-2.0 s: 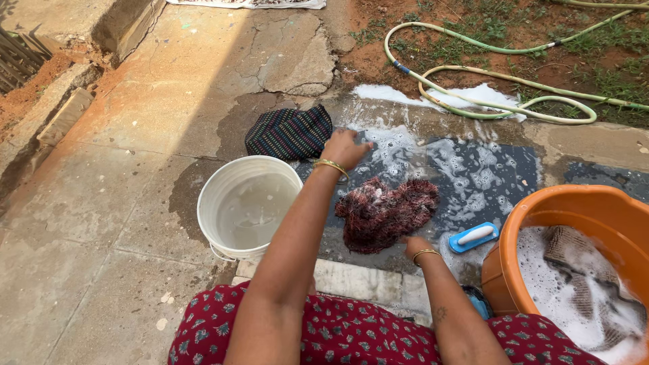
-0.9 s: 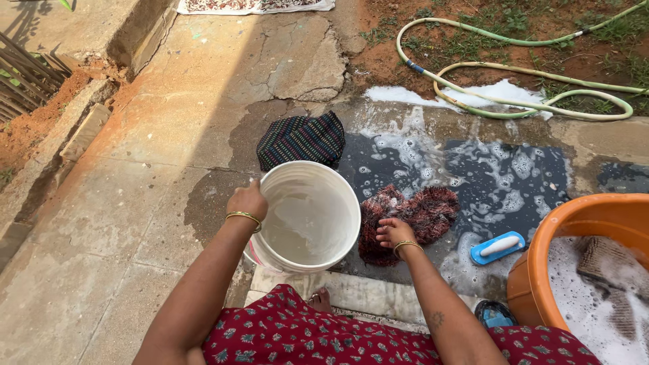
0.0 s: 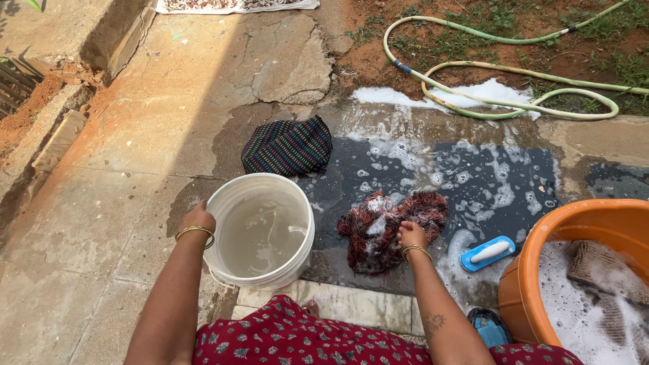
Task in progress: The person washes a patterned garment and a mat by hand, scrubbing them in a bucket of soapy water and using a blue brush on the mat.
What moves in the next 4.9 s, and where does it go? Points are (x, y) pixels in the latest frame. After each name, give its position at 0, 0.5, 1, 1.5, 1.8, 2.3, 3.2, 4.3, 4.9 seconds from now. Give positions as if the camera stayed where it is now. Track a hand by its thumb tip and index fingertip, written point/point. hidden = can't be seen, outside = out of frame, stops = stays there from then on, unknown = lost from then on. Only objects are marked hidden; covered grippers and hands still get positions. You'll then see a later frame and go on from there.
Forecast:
white plastic bucket: (259, 231) (254, 248) stops
shaggy maroon mat with grey backing: (390, 229) (397, 226) (414, 239) (417, 248) (450, 236) (447, 234) (421, 252) (454, 238) (438, 249)
left hand: (201, 216)/(204, 200) (278, 155)/(265, 140) (377, 209)/(413, 227) (402, 217)/(414, 215) (404, 213)/(433, 222) (449, 279)/(438, 259) (412, 232)/(419, 231) (449, 261)/(385, 219) (448, 277)/(442, 258)
right hand: (399, 227)/(399, 221) (382, 257)/(379, 254) (427, 207)/(430, 196) (464, 215)/(464, 220) (477, 242)/(422, 251) (461, 204)/(449, 199) (453, 201)/(441, 208) (497, 201)/(463, 190) (427, 206)/(455, 197)

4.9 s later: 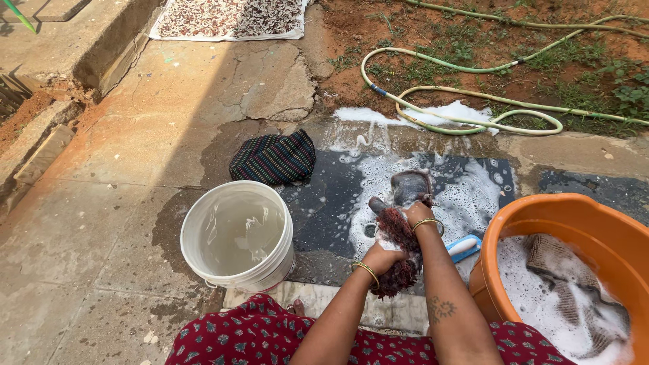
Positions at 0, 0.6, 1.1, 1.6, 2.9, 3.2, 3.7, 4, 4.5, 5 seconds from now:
shaggy maroon mat with grey backing: (400, 231) (389, 216) (417, 214) (405, 223) (373, 231) (376, 237) (381, 247) (379, 249) (389, 254) (387, 257)
left hand: (409, 256)/(405, 242) (369, 213)/(397, 214) (368, 207)/(410, 214) (398, 243)/(390, 250) (364, 219)/(371, 217) (356, 213)/(373, 207) (368, 228)/(378, 224) (374, 235)/(371, 218) (395, 261)/(392, 240) (401, 254)/(385, 228)
right hand: (392, 201)/(417, 194) (407, 220)/(378, 224) (467, 185)/(447, 169) (429, 191)/(424, 196) (414, 186)/(403, 185) (434, 196)/(418, 203) (434, 202)/(405, 194) (418, 196)/(399, 198) (398, 204)/(402, 208) (391, 198)/(412, 191)

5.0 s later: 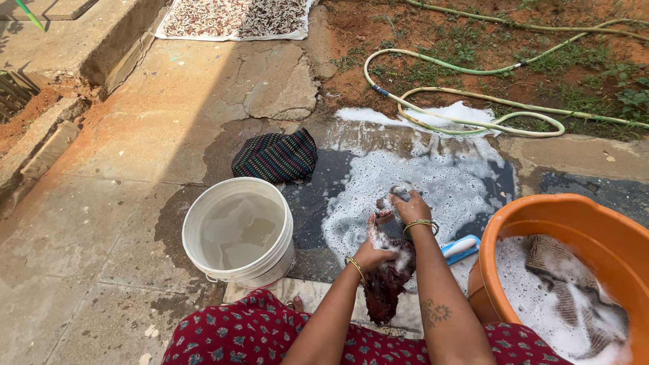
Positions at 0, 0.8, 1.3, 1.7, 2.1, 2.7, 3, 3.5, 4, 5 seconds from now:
shaggy maroon mat with grey backing: (388, 255) (384, 235) (373, 250) (373, 254) (374, 255) (377, 237) (367, 221) (378, 212) (383, 212) (347, 160)
left hand: (402, 252)/(386, 227) (375, 212)/(378, 209) (366, 208)/(362, 213) (361, 216)/(355, 237) (362, 218)/(360, 241) (367, 210)/(348, 215) (358, 196)/(343, 204) (362, 204)/(347, 196) (361, 204)/(362, 207) (293, 111)/(297, 113)
right hand: (392, 197)/(414, 190) (426, 187)/(398, 175) (376, 203)/(378, 190) (373, 204)/(388, 195) (377, 204)/(391, 198) (385, 196)/(408, 189) (390, 194)/(397, 194) (396, 192)/(403, 190) (415, 191)/(414, 198) (414, 160)/(412, 148)

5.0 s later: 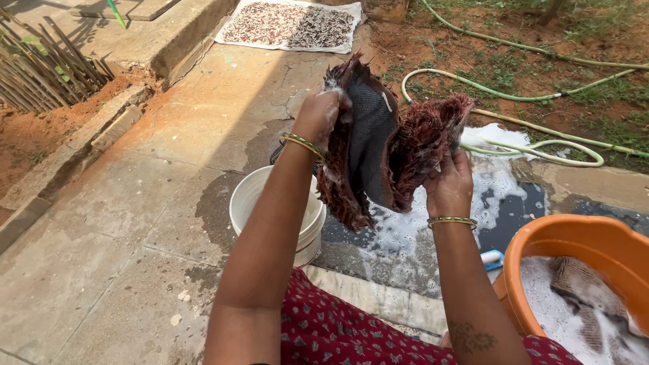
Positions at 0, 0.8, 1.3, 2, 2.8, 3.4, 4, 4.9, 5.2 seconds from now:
white plastic bucket: (276, 215) (278, 214) (347, 227) (363, 232) stops
shaggy maroon mat with grey backing: (383, 147) (286, 217) (286, 217) (367, 252) (367, 253) (369, 240) (367, 238) (366, 242) (366, 244)
left hand: (343, 98)/(345, 100) (306, 168)/(300, 162) (360, 181)/(359, 169) (362, 237)/(360, 226) (357, 242)/(355, 239) (352, 223)/(347, 221) (360, 231)/(348, 227) (345, 229)/(343, 230) (364, 218)/(357, 215)
right hand: (446, 150)/(445, 139) (313, 235)/(311, 236) (379, 259)/(374, 262) (371, 261)/(366, 247) (370, 261)/(364, 255) (384, 217)/(378, 205) (362, 257)/(364, 241) (370, 232)/(372, 224) (360, 239)/(371, 236)

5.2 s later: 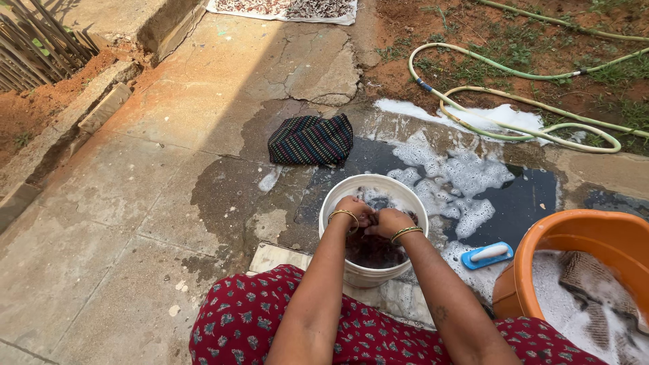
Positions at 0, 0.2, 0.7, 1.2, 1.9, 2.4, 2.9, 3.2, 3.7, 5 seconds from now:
shaggy maroon mat with grey backing: (374, 238) (380, 230) (376, 236) (371, 235) (374, 227) (374, 227) (374, 231) (374, 236) (379, 218) (369, 248)
left hand: (372, 211)/(364, 208) (369, 176)/(367, 178) (358, 227)/(355, 227) (362, 240)/(361, 237) (362, 197)/(360, 195) (362, 241)/(370, 224) (357, 255)/(363, 248) (361, 224)/(364, 221) (378, 199)/(381, 190) (357, 228)/(355, 225)
right hand: (368, 234)/(380, 230) (391, 217)/(398, 212) (370, 252)/(362, 221) (368, 252)/(366, 242) (408, 184)/(402, 182) (389, 249)/(376, 235) (380, 263)/(381, 262) (384, 220)/(376, 218) (408, 202)/(399, 191) (384, 252)/(379, 243)

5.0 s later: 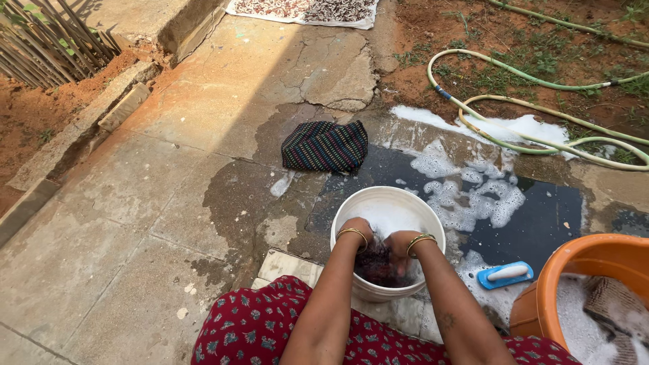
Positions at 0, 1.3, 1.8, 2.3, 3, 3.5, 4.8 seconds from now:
shaggy maroon mat with grey backing: (379, 259) (385, 248) (385, 243) (386, 240) (388, 240) (382, 242) (394, 242)
left hand: (368, 237)/(367, 233) (383, 222)/(369, 218) (381, 223)/(370, 210) (379, 220)/(370, 210) (378, 215)/(375, 211) (367, 209)/(352, 207) (397, 196)/(395, 195)
right hand: (395, 263)/(390, 254) (395, 247)/(389, 242) (398, 240)/(393, 234) (392, 242)/(389, 234) (412, 219)/(413, 214) (480, 191)/(485, 192) (407, 219)/(403, 192)

